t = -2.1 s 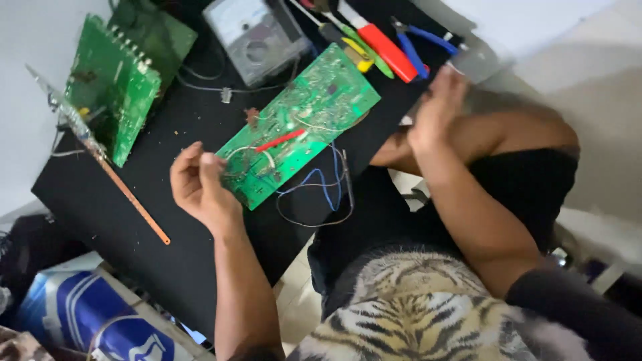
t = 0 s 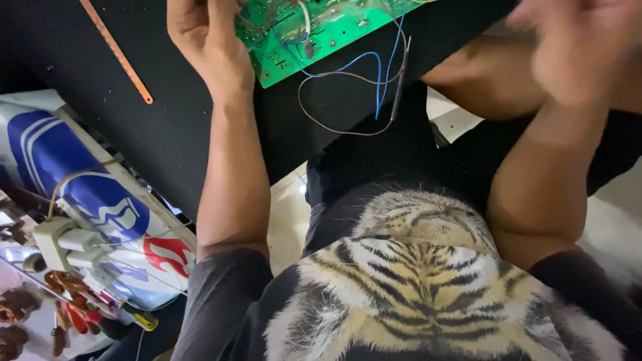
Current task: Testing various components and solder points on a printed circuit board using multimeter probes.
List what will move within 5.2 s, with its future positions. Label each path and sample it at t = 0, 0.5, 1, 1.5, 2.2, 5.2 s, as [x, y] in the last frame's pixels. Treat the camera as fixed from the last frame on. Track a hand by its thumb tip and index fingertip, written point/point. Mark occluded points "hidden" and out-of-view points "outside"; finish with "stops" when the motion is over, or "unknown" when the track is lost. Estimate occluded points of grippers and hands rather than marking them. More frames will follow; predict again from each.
red multimeter probe: [328, 15] [328, 15] [328, 15] [328, 15] [320, 67] [240, 110]
black multimeter probe: [399, 85] [402, 63] [459, 72] [435, 79] hidden hidden
left hand: outside outside outside outside [358, 129]/[366, 113] [266, 104]/[268, 85]
right hand: outside/[528, 1] [402, 85]/[420, 82] [455, 82]/[441, 60] [447, 57]/[423, 50] [601, 54]/[552, 39] unknown

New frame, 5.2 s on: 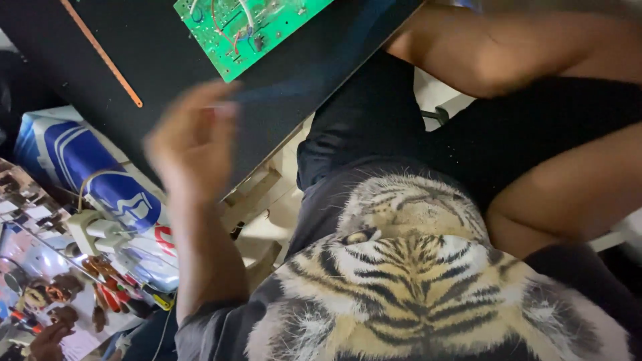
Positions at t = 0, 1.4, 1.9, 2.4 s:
red multimeter probe: [209, 115] outside outside [319, 179]
left hand: [224, 108]/[221, 88] outside outside [320, 200]/[338, 176]

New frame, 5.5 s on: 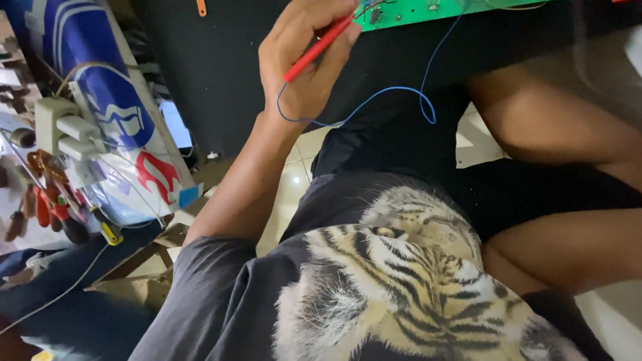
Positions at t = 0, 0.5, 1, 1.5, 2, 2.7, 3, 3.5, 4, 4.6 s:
red multimeter probe: [319, 47] [337, 37] outside outside outside outside outside outside outside outside
black multimeter probe: hidden hidden hidden [500, 12] [449, 11] [435, 4] [419, 17] outside outside outside
left hand: [357, 29]/[351, 7] [379, 29]/[375, 9] outside outside outside outside outside outside outside outside

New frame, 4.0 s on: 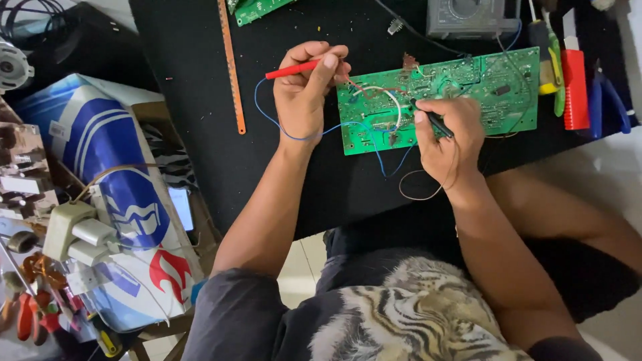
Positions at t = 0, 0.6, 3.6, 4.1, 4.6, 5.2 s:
black multimeter probe: [434, 120] [437, 123] [456, 125] stops
red jumper wire: [369, 90] [376, 89] hidden hidden [392, 117] [391, 118]
right hand: [417, 115]/[420, 107] [418, 115]/[422, 107] [434, 113]/[433, 105] stops

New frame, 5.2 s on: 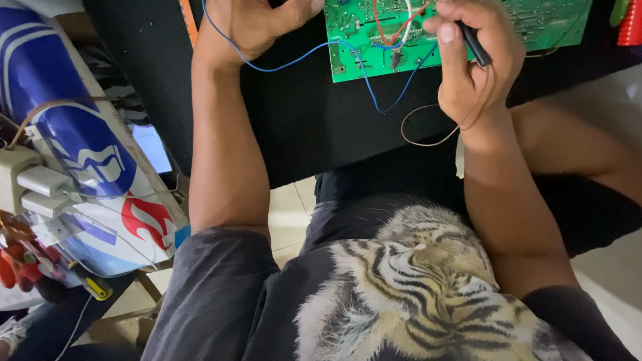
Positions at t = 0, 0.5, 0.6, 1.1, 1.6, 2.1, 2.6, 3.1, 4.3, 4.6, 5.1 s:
black multimeter probe: [471, 41] [472, 39] [473, 40] [459, 53] [453, 54] [448, 58] [443, 60] [442, 61] [449, 59] stops
red jumper wire: [386, 42] [385, 40] [385, 40] [401, 25] [417, 35] [412, 39] [398, 36] [399, 37] [412, 43] stops
left hand: [314, 7]/[301, 10] [282, 55]/[272, 57] [278, 57]/[269, 59] [268, 57]/[259, 59] [265, 55]/[257, 56] [265, 53]/[259, 55] [265, 50]/[258, 52] [264, 50]/[257, 50] [259, 48]/[254, 50] [257, 48]/[253, 49] [253, 49]/[250, 49]
right hand: [444, 23]/[444, 9] [445, 22]/[442, 8] [450, 24]/[439, 7] [432, 42]/[436, 34] [422, 44]/[427, 40] [418, 47]/[423, 44] [413, 51]/[417, 45] [415, 53]/[418, 46] [419, 46]/[432, 45] [418, 49]/[421, 46] [418, 49]/[420, 45]

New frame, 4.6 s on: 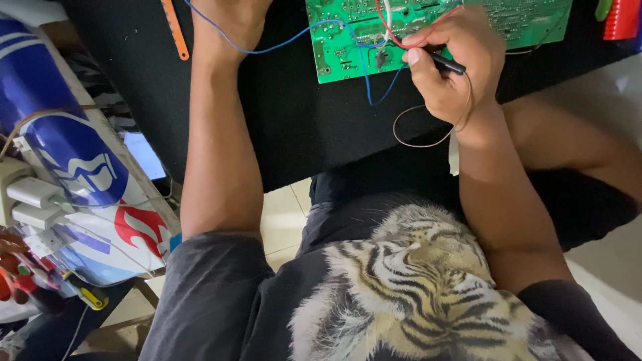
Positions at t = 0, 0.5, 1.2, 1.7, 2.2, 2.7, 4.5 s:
black multimeter probe: [436, 58] [437, 58] [439, 75] [409, 67] [406, 64] [404, 66] [527, 54]
left hand: [248, 51]/[244, 53] [244, 52]/[241, 52] [241, 51]/[238, 52] [239, 51]/[236, 51] [237, 50]/[236, 50] [236, 49]/[236, 49] outside
right hand: [407, 48]/[410, 45] [406, 48]/[409, 45] [411, 64]/[411, 63] [386, 61]/[386, 54] [385, 57]/[385, 55] [386, 62]/[385, 57] [509, 39]/[516, 22]

